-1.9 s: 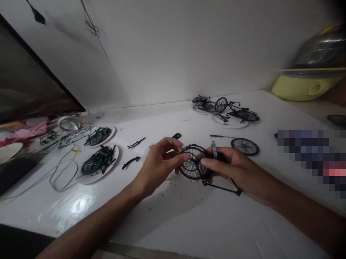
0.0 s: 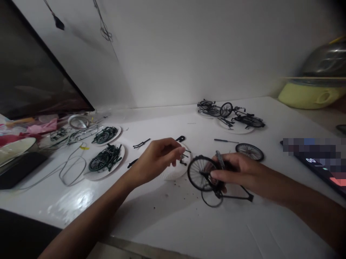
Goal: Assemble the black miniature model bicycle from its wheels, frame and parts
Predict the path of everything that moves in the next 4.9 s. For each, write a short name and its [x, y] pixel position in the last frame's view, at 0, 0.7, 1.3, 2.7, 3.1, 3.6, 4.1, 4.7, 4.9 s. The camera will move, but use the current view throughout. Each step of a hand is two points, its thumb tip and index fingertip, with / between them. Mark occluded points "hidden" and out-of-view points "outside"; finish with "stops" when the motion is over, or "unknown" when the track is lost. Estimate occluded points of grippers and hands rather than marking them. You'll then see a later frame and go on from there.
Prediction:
black miniature bicycle frame: [224, 183] [238, 196] [234, 188] stops
black spoked miniature wheel: [202, 173] [218, 193] [218, 192] [218, 192] [218, 192] [219, 192] [221, 190] [221, 186] [221, 186]
left hand: [186, 150]/[185, 155] [160, 145]/[162, 149] [162, 151]/[164, 155] [197, 160]/[199, 159] [168, 144]/[169, 140] [226, 218]/[223, 179] [224, 212]/[224, 180] [223, 207]/[223, 178] [223, 207]/[223, 178]
right hand: [212, 175]/[209, 176] [224, 187]/[228, 184] [234, 149]/[235, 149] [226, 171]/[221, 165] [253, 203]/[243, 193] [250, 206]/[239, 198] [248, 205]/[237, 198] [253, 216]/[248, 195] [248, 216]/[238, 195]

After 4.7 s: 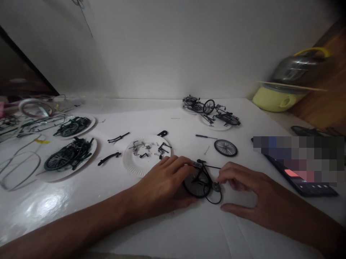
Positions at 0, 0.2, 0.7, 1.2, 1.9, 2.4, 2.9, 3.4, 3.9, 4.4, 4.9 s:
black miniature bicycle frame: [208, 178] [208, 179] [208, 176] [205, 171] [204, 173] [204, 173] [200, 174] [201, 174] [204, 175] [208, 171] [208, 170]
black spoked miniature wheel: [197, 181] [197, 181] [197, 180] [197, 180] [194, 180] [194, 180] [189, 174] [189, 175] [190, 175] stops
left hand: [197, 201]/[199, 172] [197, 201]/[199, 173] [198, 199]/[199, 172] [201, 202]/[198, 172] [121, 122]/[123, 120] [150, 150]/[152, 153] [148, 145]/[152, 149] [149, 146]/[154, 146] [150, 151]/[159, 151] [172, 169]/[182, 170] [179, 185]/[179, 189]
right hand: [223, 207]/[220, 187] [219, 207]/[212, 189] [214, 190]/[212, 193] [209, 185]/[206, 188] [206, 153]/[205, 150] [203, 200]/[190, 172] [197, 191]/[185, 163] [197, 188]/[186, 169] [197, 189]/[187, 161] [208, 175]/[206, 168] [204, 183]/[203, 179]

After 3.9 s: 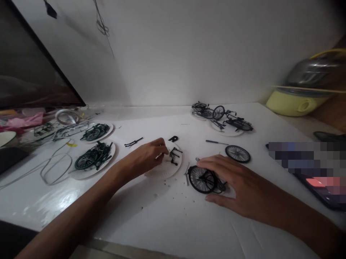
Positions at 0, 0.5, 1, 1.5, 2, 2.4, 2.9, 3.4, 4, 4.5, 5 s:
black miniature bicycle frame: [216, 179] [219, 176] [219, 174] [220, 167] [221, 161] stops
black spoked miniature wheel: [202, 178] [203, 179] [204, 178] [207, 189] [207, 171] [203, 179] [200, 184] [198, 185] [201, 186] [202, 187] [203, 184]
left hand: [163, 155]/[171, 155] [184, 172]/[194, 174] [191, 188]/[191, 192] [193, 191]/[192, 197] [185, 162]/[190, 156] [178, 160]/[187, 162] [190, 171]/[196, 165] [183, 164]/[192, 165] [201, 185]/[205, 190] [204, 190]/[206, 188] [199, 188]/[207, 183]
right hand: [209, 194]/[198, 165] [220, 180]/[218, 173] [216, 188]/[215, 184] [218, 174]/[222, 177] [204, 173]/[209, 184] [205, 185]/[199, 176] [203, 191]/[194, 178] [201, 190]/[193, 177] [201, 189]/[196, 181] [204, 191]/[196, 183] [204, 182]/[197, 176]

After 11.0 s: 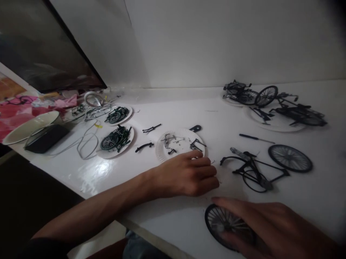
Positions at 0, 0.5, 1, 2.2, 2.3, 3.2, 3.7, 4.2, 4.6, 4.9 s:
black spoked miniature wheel: hidden [230, 228] [229, 222] [221, 216] stops
left hand: [214, 183]/[207, 182] [195, 152]/[196, 152] [191, 151]/[192, 151] [208, 175]/[214, 171] [207, 174]/[213, 171] [204, 169]/[206, 167] [215, 161]/[220, 155] [226, 153]/[227, 154] [223, 157]/[225, 157] [208, 169]/[210, 167]

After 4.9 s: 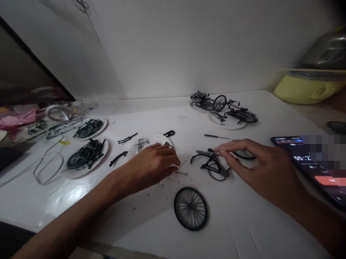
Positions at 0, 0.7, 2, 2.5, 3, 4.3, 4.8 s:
black spoked miniature wheel: [190, 209] [190, 209] [195, 188] [198, 183] [199, 180] [200, 173] [201, 174]
left hand: [178, 168]/[181, 166] [188, 213]/[194, 183] [193, 204]/[205, 183] [194, 196]/[201, 176] [198, 193]/[203, 175] [208, 187]/[205, 164] [209, 188]/[204, 167]
right hand: [224, 153]/[222, 153] [227, 144]/[222, 142] [217, 176]/[222, 174] unknown

